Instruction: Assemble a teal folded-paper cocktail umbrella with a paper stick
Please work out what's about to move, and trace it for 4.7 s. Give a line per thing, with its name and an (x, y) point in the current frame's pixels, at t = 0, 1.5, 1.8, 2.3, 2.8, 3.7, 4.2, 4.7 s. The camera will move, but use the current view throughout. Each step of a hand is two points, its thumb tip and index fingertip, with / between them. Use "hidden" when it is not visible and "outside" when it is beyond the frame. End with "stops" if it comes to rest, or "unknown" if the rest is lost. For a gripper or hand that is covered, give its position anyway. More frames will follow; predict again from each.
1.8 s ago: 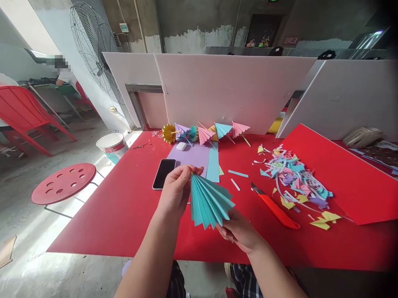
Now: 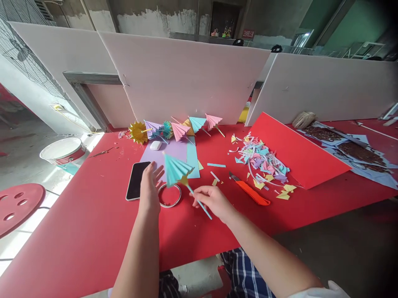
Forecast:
teal paper umbrella with teal stick: (180, 174) (172, 152) stops
thin roll of white tape: (170, 195) (169, 197) (170, 197) (159, 180) (155, 182) (158, 187) (159, 188) (165, 201)
teal paper strip: (216, 166) (211, 166) (205, 168) (192, 174) (171, 212) stops
right hand: (194, 193)/(192, 197) (213, 166)/(213, 164) unknown

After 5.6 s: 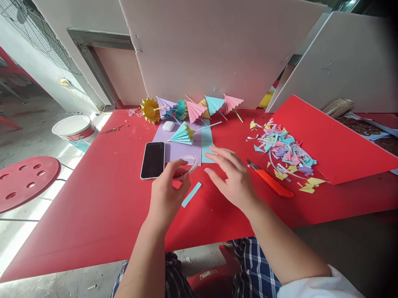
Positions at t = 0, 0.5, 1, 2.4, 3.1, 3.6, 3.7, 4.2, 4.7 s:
thin roll of white tape: (185, 166) (189, 168) (188, 171) (176, 179) stops
teal paper strip: (192, 195) (192, 195) (192, 195) (209, 196) (209, 189) stops
piece of white tape: hidden hidden hidden (217, 180) (211, 186) (209, 183) stops
left hand: (187, 176)/(188, 165) (194, 176)/(194, 164) (195, 175)/(189, 156) (210, 210)/(207, 199) (210, 187)/(209, 192) (204, 185)/(204, 192) (204, 186)/(204, 192) (197, 184)/(197, 190) (199, 185)/(198, 191)
right hand: (209, 169)/(202, 157) (203, 170)/(197, 172) (201, 171)/(198, 174) (222, 180)/(214, 170) (216, 185)/(203, 173) (217, 179)/(215, 180) (217, 181)/(215, 183) (221, 181)/(223, 185) (221, 182)/(222, 187)

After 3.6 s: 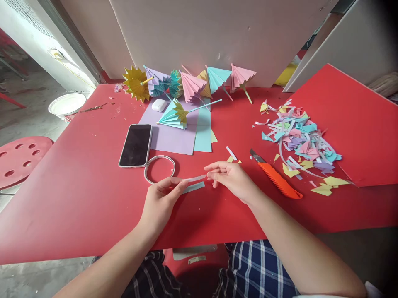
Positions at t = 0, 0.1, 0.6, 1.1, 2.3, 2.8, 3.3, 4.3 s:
piece of white tape: (196, 178) (196, 179) (196, 177) (194, 178) (196, 185) (198, 186) (198, 189) (198, 191)
left hand: (187, 181)/(188, 188) (187, 182)/(188, 188) (179, 179)/(180, 185) (182, 180)/(181, 187) (182, 187)/(178, 199) (183, 186)/(181, 197) (185, 188)/(180, 200) (185, 194)/(183, 204)
right hand: (207, 173)/(205, 173) (206, 175)/(205, 177) (210, 176)/(213, 181) (209, 178)/(211, 184) (206, 182)/(209, 188) (209, 185)/(212, 192) (210, 190)/(212, 197) (212, 191)/(212, 198)

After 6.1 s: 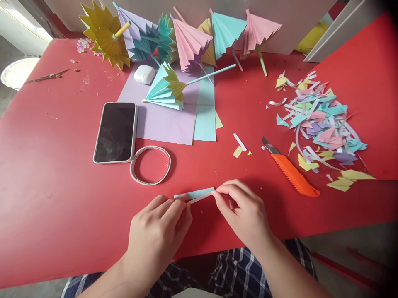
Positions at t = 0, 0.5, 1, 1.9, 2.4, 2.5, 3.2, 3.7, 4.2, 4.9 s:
left hand: (184, 204)/(184, 215) (186, 199)/(183, 216) (184, 196)/(184, 211) (183, 195)/(179, 211) stops

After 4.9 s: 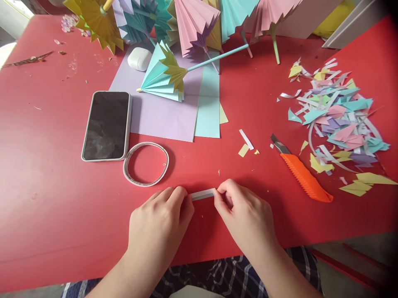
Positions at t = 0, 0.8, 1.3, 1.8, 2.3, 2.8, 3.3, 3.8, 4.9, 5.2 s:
piece of white tape: (202, 193) (200, 194) (195, 195) (204, 197) (204, 197) (204, 197) (192, 198) (199, 196) stops
orange utility knife: (302, 171) (302, 171) (302, 171) (302, 171) (302, 171) (293, 162) (221, 230) (204, 248) hidden hidden
left hand: (181, 197)/(176, 212) (179, 198)/(176, 213) (176, 201)/(173, 212) (224, 242)/(210, 195) (229, 258)/(211, 196) (186, 238)/(182, 210) (186, 238)/(187, 210) (185, 236)/(187, 208) (182, 238)/(186, 211) (163, 213)/(164, 209)
right hand: (223, 190)/(224, 200) (222, 192)/(210, 194) (224, 195)/(211, 195) (230, 197)/(213, 189) (244, 195)/(227, 183) (290, 166)/(288, 151) (222, 226)/(216, 214) (202, 239)/(194, 201) (208, 257)/(195, 212) (215, 260)/(204, 217)

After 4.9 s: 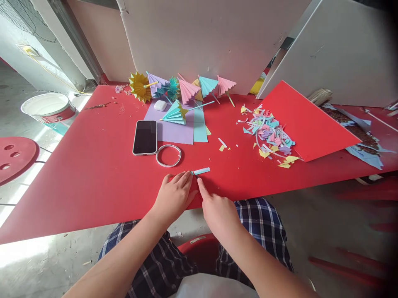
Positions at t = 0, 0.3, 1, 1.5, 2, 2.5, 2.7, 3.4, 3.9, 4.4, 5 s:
teal paper strip: (201, 171) (201, 171) (208, 169) (208, 168) (207, 176) (205, 185) (204, 188) (212, 169) (207, 173) (152, 164) (154, 168)
left hand: (194, 188)/(195, 176) (183, 176)/(181, 179) (201, 177)/(205, 179) (204, 177)/(208, 174) (205, 178)/(207, 176) (206, 186)/(207, 175) (206, 207)/(206, 191) (212, 171)/(205, 152) (207, 174)/(202, 157) (154, 165)/(139, 152) (156, 170)/(148, 158)
right hand: (210, 203)/(200, 180) (214, 201)/(205, 179) (220, 188)/(214, 170) (220, 189)/(214, 171) (223, 195)/(214, 175) (236, 179)/(228, 159) (234, 160)/(232, 146) (221, 163)/(218, 168) (213, 165)/(211, 172) (185, 164)/(185, 172) (183, 178)/(176, 173)

